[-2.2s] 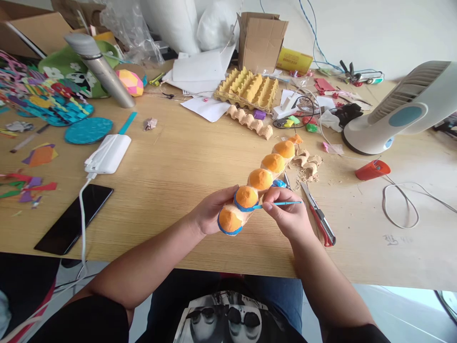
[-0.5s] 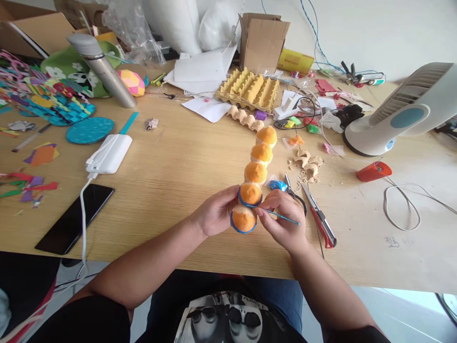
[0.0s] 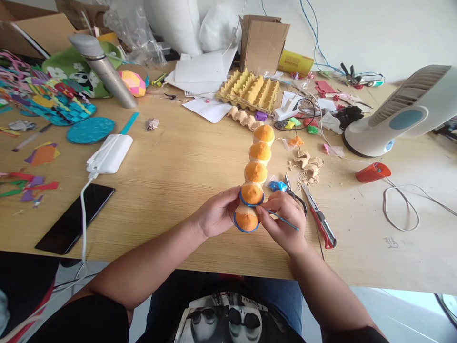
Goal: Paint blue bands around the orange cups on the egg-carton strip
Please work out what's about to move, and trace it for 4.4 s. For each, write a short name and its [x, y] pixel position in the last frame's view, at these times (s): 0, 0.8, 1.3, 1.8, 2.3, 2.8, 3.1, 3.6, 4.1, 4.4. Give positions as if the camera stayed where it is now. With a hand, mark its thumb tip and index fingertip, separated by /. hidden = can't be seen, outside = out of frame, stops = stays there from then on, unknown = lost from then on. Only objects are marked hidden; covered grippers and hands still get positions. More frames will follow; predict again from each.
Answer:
egg-carton strip with orange cups: [256, 174] [252, 171] [252, 173] [251, 171] [254, 172] [257, 175] [258, 177] [259, 179] [260, 180] [262, 182]
thin blue brush-like tool: [277, 216] [276, 213] [274, 212] [285, 204] [278, 213] [280, 215] [282, 215] [283, 212] [286, 212] [280, 209]
left hand: [243, 185]/[251, 193] [242, 182]/[247, 192] [244, 185]/[251, 194] [240, 181]/[247, 190] [240, 182]/[250, 191] [241, 184]/[257, 186] [243, 185]/[256, 191] [244, 185]/[254, 193] [244, 185]/[248, 200] [245, 185]/[249, 203]
right hand: [258, 206]/[262, 215] [258, 206]/[262, 214] [256, 204]/[261, 213] [269, 198]/[275, 207] [260, 208]/[265, 216] [259, 211]/[265, 217] [260, 208]/[264, 216] [264, 208]/[271, 217] [268, 208]/[276, 216] [264, 206]/[270, 213]

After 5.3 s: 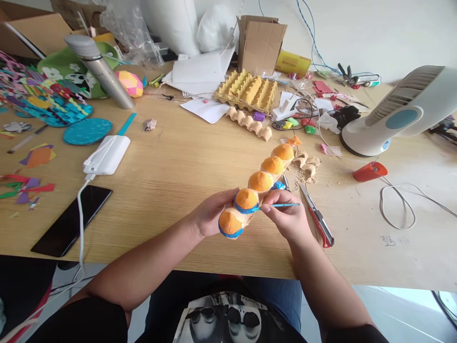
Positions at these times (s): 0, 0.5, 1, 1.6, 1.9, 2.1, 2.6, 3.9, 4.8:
egg-carton strip with orange cups: [260, 184] [259, 185] [252, 175] [254, 176] [254, 178] stops
thin blue brush-like tool: [276, 205] [276, 205] [275, 211] [274, 216] [274, 219] [274, 220] [275, 222] [269, 219] [272, 223]
left hand: [244, 187]/[246, 204] [243, 187]/[248, 205] [238, 182]/[244, 194] [240, 183]/[246, 195] [241, 183]/[247, 195] [240, 183]/[245, 195] [241, 186]/[245, 198] [240, 185]/[245, 193] [241, 184]/[246, 193]
right hand: [260, 205]/[266, 211] [260, 205]/[266, 211] [257, 206]/[262, 214] [255, 208]/[258, 215] [255, 210]/[257, 216] [255, 210]/[256, 216] [255, 212]/[256, 218] [252, 210]/[251, 215] [254, 214]/[255, 220]

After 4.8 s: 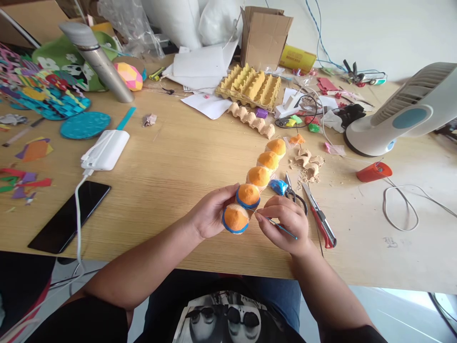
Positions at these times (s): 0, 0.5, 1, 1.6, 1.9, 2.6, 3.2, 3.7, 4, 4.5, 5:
egg-carton strip with orange cups: [258, 178] [259, 180] [258, 179] [257, 178] [257, 178] [257, 177] [255, 176] [251, 170] [248, 170] [254, 158] [253, 164]
thin blue brush-like tool: [276, 224] [272, 227] [272, 222] [275, 222] [271, 228] [271, 227] [274, 225] [284, 197] [289, 191] [285, 178] [270, 197]
left hand: [243, 182]/[249, 192] [242, 184]/[249, 191] [242, 185]/[250, 191] [244, 184]/[245, 195] [244, 182]/[245, 193] [243, 183]/[245, 194] [244, 184]/[245, 195] [240, 179]/[244, 187] [237, 176]/[240, 185] [244, 163]/[244, 173] [242, 168]/[246, 178]
right hand: [257, 214]/[258, 220] [255, 214]/[255, 219] [254, 212]/[257, 218] [256, 213]/[261, 222] [254, 216]/[254, 222] [255, 215]/[254, 220] [256, 212]/[257, 218] [274, 191]/[274, 200] [280, 183]/[280, 193] [277, 168]/[278, 180] [256, 190]/[258, 197]

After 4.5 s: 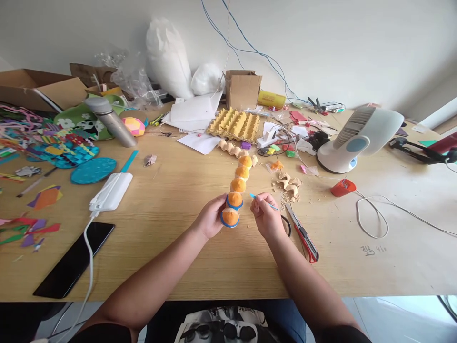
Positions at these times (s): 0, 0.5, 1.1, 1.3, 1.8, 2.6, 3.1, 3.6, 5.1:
egg-carton strip with orange cups: [239, 188] [238, 192] [237, 193] [238, 194] [238, 194] [237, 198] [237, 201] stops
thin blue brush-like tool: [264, 203] [254, 220] [253, 221] [253, 222] [252, 222] [248, 231] [255, 230] [256, 233] [254, 234]
left hand: [230, 193]/[231, 201] [229, 197]/[234, 205] [229, 198]/[234, 206] [229, 198]/[234, 207] [230, 199]/[235, 207] [229, 204]/[233, 211] [227, 205]/[231, 210] [229, 206]/[233, 209] [229, 207]/[233, 214]
right hand: [256, 196]/[259, 204] [241, 216]/[244, 222] [242, 217]/[243, 221] [242, 218]/[242, 222] [241, 219]/[239, 221] [236, 226]/[236, 232] [244, 225]/[245, 230] [240, 228]/[241, 231] [240, 228]/[242, 234]

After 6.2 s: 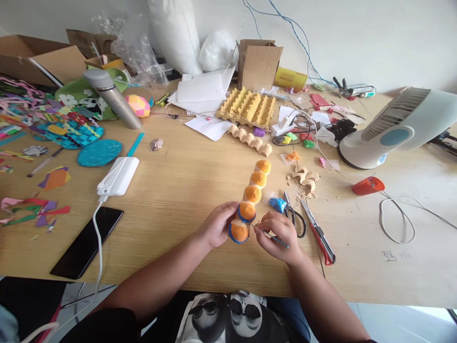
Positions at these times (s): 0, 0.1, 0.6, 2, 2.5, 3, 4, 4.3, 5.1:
thin blue brush-like tool: [271, 236] [271, 235] [268, 236] [270, 237] [267, 236] [264, 234] [264, 236] [262, 236] [271, 229]

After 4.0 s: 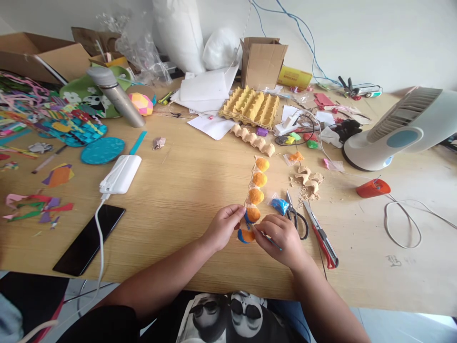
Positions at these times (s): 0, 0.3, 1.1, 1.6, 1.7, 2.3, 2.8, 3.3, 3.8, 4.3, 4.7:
egg-carton strip with orange cups: [255, 197] [256, 198] [252, 196] [244, 193] [239, 189] [242, 188] [241, 186] [239, 186] [243, 188] [236, 183] [235, 183]
thin blue brush-like tool: [266, 237] [264, 237] [273, 231] [282, 211] [274, 215] [265, 223] [275, 219] [270, 220] [268, 221] [277, 215] [272, 225]
left hand: [247, 207]/[249, 216] [249, 208]/[250, 217] [248, 206]/[250, 214] [238, 194]/[244, 199] [234, 191]/[241, 194] [233, 194]/[243, 192] [233, 193]/[239, 194] [234, 192]/[240, 195] [236, 197]/[243, 203] [233, 196]/[239, 192] [233, 197]/[241, 189]
right hand: [255, 228]/[256, 235] [254, 228]/[256, 237] [258, 222]/[261, 232] [270, 203]/[274, 212] [263, 208]/[268, 217] [254, 217]/[254, 219] [265, 211]/[264, 218] [260, 211]/[255, 208] [252, 217]/[247, 215] [259, 212]/[257, 208] [256, 219]/[250, 216]

